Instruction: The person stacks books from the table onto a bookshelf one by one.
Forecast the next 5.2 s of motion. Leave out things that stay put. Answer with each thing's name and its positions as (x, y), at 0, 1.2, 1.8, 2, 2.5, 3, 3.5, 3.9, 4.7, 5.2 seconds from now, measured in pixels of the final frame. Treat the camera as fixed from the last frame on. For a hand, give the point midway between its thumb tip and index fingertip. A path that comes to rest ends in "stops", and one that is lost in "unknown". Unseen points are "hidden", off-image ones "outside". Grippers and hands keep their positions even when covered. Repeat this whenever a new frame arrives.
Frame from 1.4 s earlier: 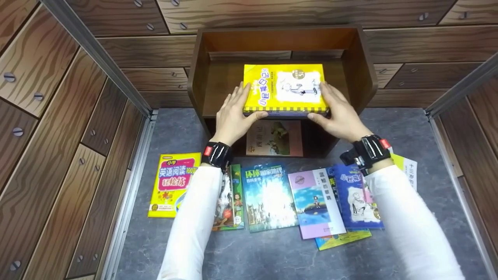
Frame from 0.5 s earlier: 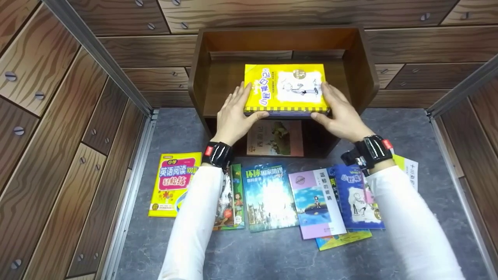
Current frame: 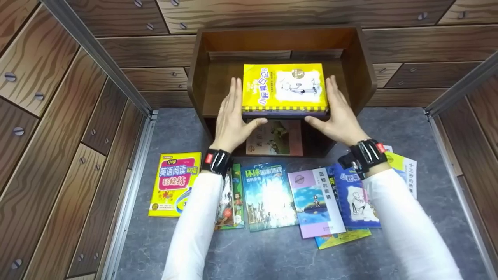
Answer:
dark brown illustrated book: (223, 198) (223, 198) (223, 198) (215, 195) (214, 194) (209, 190) (242, 183) (262, 188) (275, 186) (279, 201)
left hand: (260, 106) (240, 191) (236, 198) (238, 198) (236, 198) (224, 189) (262, 189) (281, 197) (297, 202) (280, 173)
right hand: (321, 105) (327, 191) (322, 201) (320, 203) (315, 204) (309, 202) (296, 193) (297, 186) (302, 185) (298, 187)

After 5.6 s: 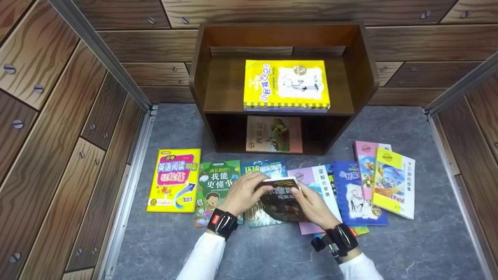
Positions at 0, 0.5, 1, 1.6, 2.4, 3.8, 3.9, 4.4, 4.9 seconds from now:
dark brown illustrated book: (282, 199) (281, 189) (282, 175) (284, 177) (284, 175) (277, 140) (277, 139) (274, 136) (274, 135)
left hand: (279, 187) (268, 182) (258, 173) (261, 177) (270, 185) (266, 150) stops
right hand: (296, 189) (310, 180) (325, 179) (321, 178) (309, 183) (299, 151) stops

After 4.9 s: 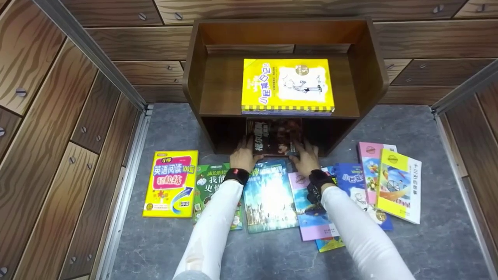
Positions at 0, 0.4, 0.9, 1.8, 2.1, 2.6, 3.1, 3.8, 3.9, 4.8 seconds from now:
left hand: (265, 148) (264, 151) (263, 158) (263, 152) (263, 151) (263, 148) (262, 147) (248, 175) (245, 178) (241, 177)
right hand: (298, 151) (298, 150) (298, 150) (299, 151) (299, 151) (300, 151) (300, 150) (318, 171) (320, 174) (323, 188)

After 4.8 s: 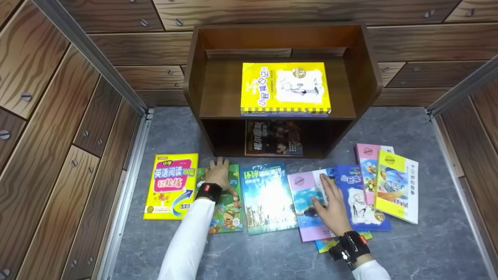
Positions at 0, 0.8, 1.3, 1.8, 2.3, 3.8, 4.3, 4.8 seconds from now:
green cartoon book: (218, 199) (219, 198) (224, 199) (257, 193) (278, 190) (293, 183) (288, 178) (283, 170)
left hand: (241, 180) (241, 175) (240, 169) (247, 162) (251, 162) (269, 194) (267, 194) (261, 186)
right hand: (321, 189) (319, 191) (317, 191) (308, 188) (313, 192) (333, 184) (330, 184) (319, 192)

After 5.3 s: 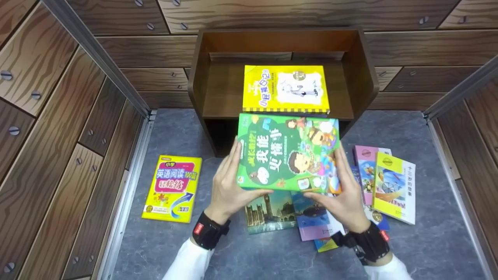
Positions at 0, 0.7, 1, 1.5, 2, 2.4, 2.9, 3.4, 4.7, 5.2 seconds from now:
green cartoon book: (289, 153) (293, 118) (290, 109) (288, 96) (286, 87) stops
left hand: (263, 171) (267, 134) (267, 124) (264, 111) (264, 102) (265, 102) (262, 103) (263, 103) (260, 144) (267, 177)
right hand: (326, 176) (330, 137) (325, 127) (322, 112) (320, 103) (321, 103) (322, 104) (322, 104) (334, 131) (324, 170)

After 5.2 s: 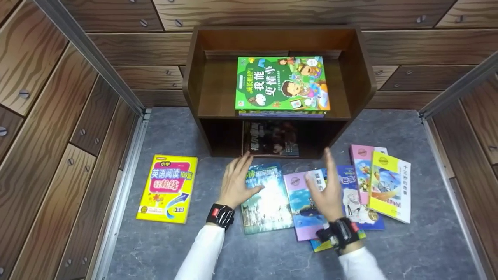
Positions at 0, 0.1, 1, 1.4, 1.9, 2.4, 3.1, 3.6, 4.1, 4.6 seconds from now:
blue book with Big Ben cover: (265, 198) (265, 198) (262, 200) (260, 205) (258, 203) (265, 190) (276, 187) (277, 185) (280, 178) (276, 165)
left hand: (265, 174) (265, 178) (262, 184) (258, 180) (253, 176) (238, 172) (243, 180) (254, 184) (260, 189) (257, 177)
right hand: (321, 167) (317, 174) (299, 208) (302, 208) (303, 205) (307, 199) (307, 199) (306, 201) (311, 193) (307, 178)

